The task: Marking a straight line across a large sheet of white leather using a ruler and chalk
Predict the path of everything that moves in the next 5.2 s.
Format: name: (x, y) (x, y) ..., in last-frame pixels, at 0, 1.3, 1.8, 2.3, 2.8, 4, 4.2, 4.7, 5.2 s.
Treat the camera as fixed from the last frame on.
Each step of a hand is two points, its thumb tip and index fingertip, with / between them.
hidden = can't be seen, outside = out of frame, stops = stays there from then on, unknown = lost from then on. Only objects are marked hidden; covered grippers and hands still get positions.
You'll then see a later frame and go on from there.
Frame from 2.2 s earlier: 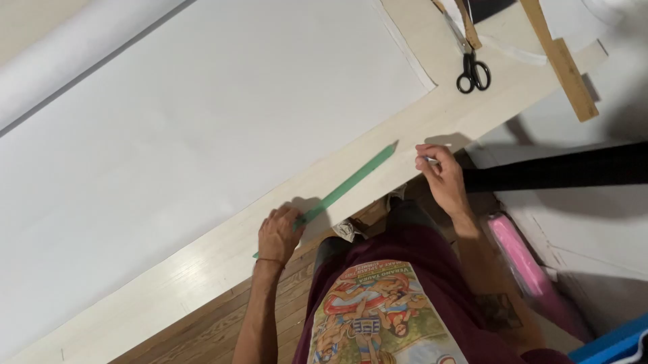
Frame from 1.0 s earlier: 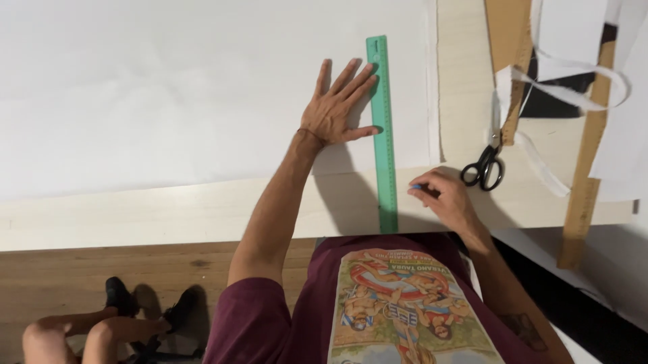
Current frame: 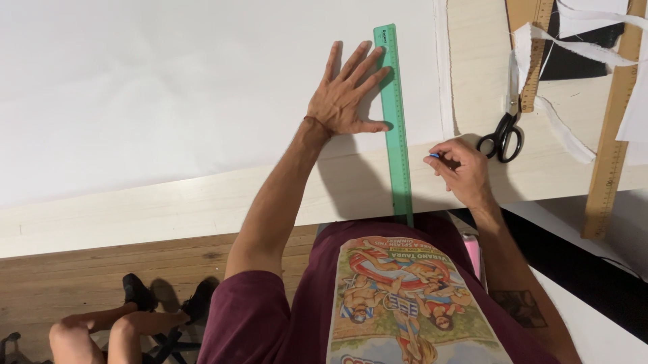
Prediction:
green plastic ruler: (394, 123) (396, 130) (394, 133) (393, 133) (393, 136) (389, 139) (389, 142) (373, 142) (249, 160)
small blue chalk: (434, 156) (435, 155) (408, 46) (398, 34) (398, 37) (400, 37) (392, 39) (445, 88) (281, 215)
left hand: (390, 132)/(390, 67) (391, 141)/(392, 76) (391, 140)/(389, 77) (391, 140)/(388, 78) (391, 142)/(388, 80) (389, 142)/(378, 87) (388, 141)/(376, 89) (372, 141)/(362, 85) (247, 156)/(233, 107)
right hand: (426, 162)/(431, 155) (432, 161)/(434, 153) (404, 50)/(404, 45) (399, 35)/(394, 32) (398, 37)/(394, 34) (399, 38)/(398, 32) (392, 34)/(391, 36) (442, 91)/(444, 83) (277, 215)/(275, 213)

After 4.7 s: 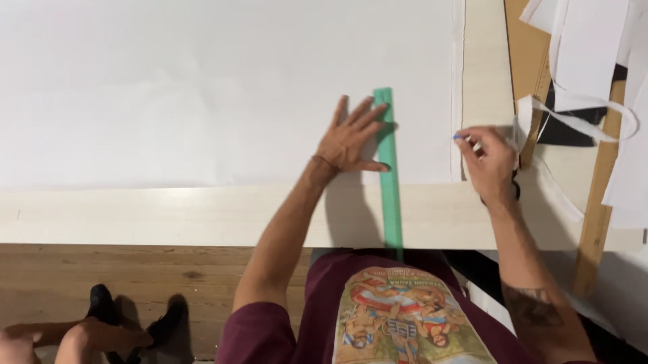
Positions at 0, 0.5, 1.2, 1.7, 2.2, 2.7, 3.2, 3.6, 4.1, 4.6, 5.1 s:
green plastic ruler: (389, 175) (269, 177) (255, 175) (254, 175) (256, 174) (252, 174) stops
small blue chalk: (459, 136) (294, 233) hidden hidden hidden (273, 132) (260, 96) (259, 96) (264, 96) (262, 97) (310, 142)
left hand: (389, 174)/(385, 124) (268, 173)/(264, 127) (250, 174)/(252, 125) (248, 177)/(252, 128) (249, 176)/(255, 127) (246, 176)/(254, 126) (245, 175)/(247, 129) stops
right hand: (456, 139)/(458, 132) (289, 232)/(288, 230) (274, 224)/(265, 220) (272, 225)/(270, 227) (275, 224)/(271, 226) (274, 134)/(274, 132) (263, 95)/(259, 94) (261, 94)/(258, 94) (268, 95)/(263, 94) (261, 92)/(260, 94) (311, 143)/(315, 141)

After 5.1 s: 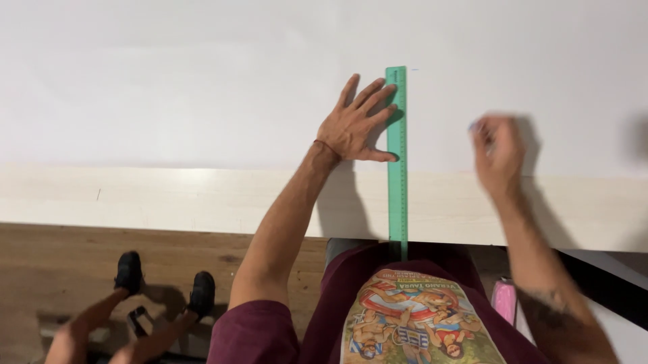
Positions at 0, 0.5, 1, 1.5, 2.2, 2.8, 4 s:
green plastic ruler: (397, 164) (382, 172) (304, 167) (260, 168) (256, 164) (261, 162) (254, 164)
small blue chalk: (474, 126) (394, 180) (322, 229) (286, 205) hidden hidden (258, 74)
left hand: (396, 163)/(395, 108) (381, 161)/(379, 109) (302, 152)/(297, 114) (261, 160)/(258, 106) (263, 165)/(259, 108) (263, 164)/(258, 108) (253, 166)/(250, 111)
right hand: (478, 128)/(480, 126) (400, 241)/(397, 235) (322, 230)/(321, 226) (283, 207)/(282, 200) (261, 218)/(265, 215) (273, 212)/(274, 210) (261, 76)/(257, 73)

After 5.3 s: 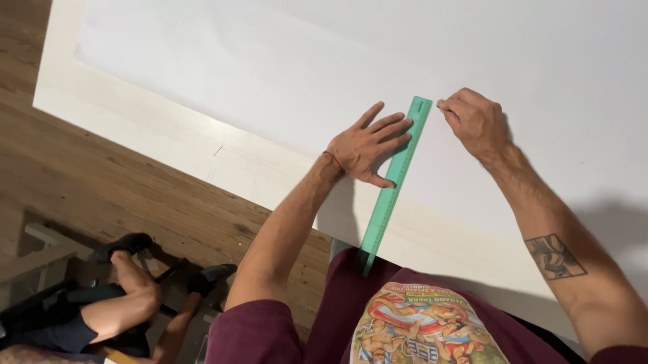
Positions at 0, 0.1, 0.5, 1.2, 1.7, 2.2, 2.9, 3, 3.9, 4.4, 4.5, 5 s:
green plastic ruler: (394, 186) (394, 186) (392, 188) (387, 197) (446, 325) (424, 357) outside outside outside (353, 349) (342, 345) (281, 272)
small blue chalk: (440, 107) (441, 107) (443, 102) (411, 255) (439, 341) outside outside outside outside outside outside (283, 314)
left hand: (395, 191)/(414, 135) (395, 192)/(415, 136) (395, 192)/(414, 136) (392, 191)/(399, 149) (334, 355)/(328, 316) outside outside outside outside outside/(289, 360) outside (273, 281)/(260, 241)
right hand: (446, 108)/(445, 111) (445, 108)/(446, 109) (444, 104)/(443, 102) (410, 256)/(409, 250) (439, 341)/(436, 334) outside outside outside outside outside outside (281, 317)/(278, 307)

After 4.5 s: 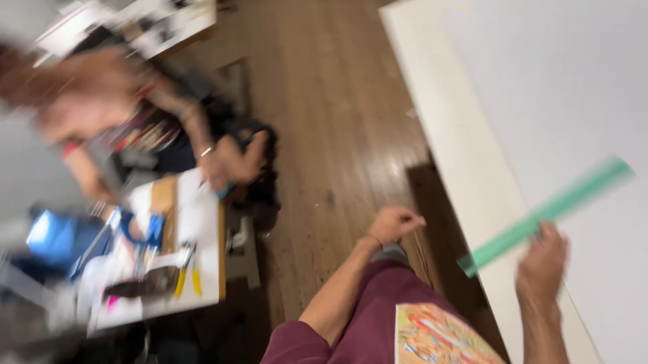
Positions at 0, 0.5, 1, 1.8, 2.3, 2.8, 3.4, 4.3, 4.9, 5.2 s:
green plastic ruler: (544, 215) (521, 149) (528, 116) (535, 101) (534, 100) (543, 93) (547, 87) (540, 95) (500, 85) (454, 44)
small blue chalk: (537, 236) (521, 162) (530, 144) (541, 119) (585, 91) (579, 97) (582, 96) (602, 92) (508, 103) (489, 84)
left hand: (424, 223)/(420, 222) (522, 145)/(546, 114) (525, 117)/(553, 100) (535, 100)/(563, 92) (534, 102)/(559, 94) (538, 98)/(560, 93) (541, 93)/(562, 88) (537, 98)/(558, 92) (505, 79)/(527, 69) (463, 34)/(484, 22)
right hand: (535, 241)/(541, 221) (518, 163)/(523, 156) (516, 133)/(517, 126) (542, 120)/(542, 119) (582, 94)/(588, 88) (578, 100)/(581, 95) (582, 97)/(583, 95) (601, 94)/(605, 90) (508, 103)/(505, 102) (489, 84)/(488, 82)

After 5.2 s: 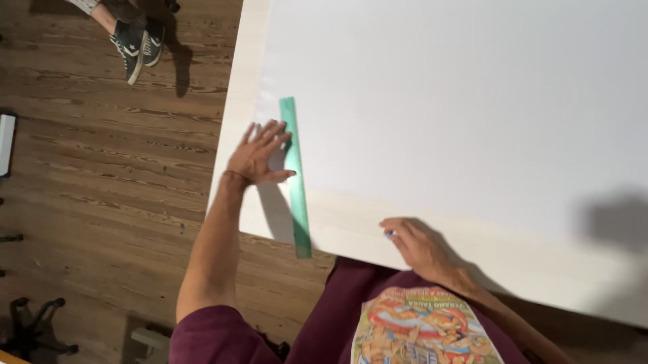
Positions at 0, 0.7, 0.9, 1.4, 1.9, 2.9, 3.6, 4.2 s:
green plastic ruler: (296, 177) (320, 178) (320, 178) (316, 178) (316, 176) (312, 176) stops
small blue chalk: (390, 234) hidden hidden hidden hidden (341, 108) stops
left hand: (294, 176)/(291, 132) (325, 181)/(330, 135) (324, 178)/(328, 135) (322, 176)/(327, 137) (321, 176)/(327, 136) (316, 174)/(322, 137) (314, 169)/(312, 140) (315, 172)/(313, 142)
right hand: (391, 236)/(386, 231) (342, 230)/(343, 228) (330, 223)/(331, 221) (320, 215)/(323, 213) (320, 215)/(321, 213) (343, 112)/(340, 106) (344, 110)/(344, 112) (344, 111)/(345, 112)

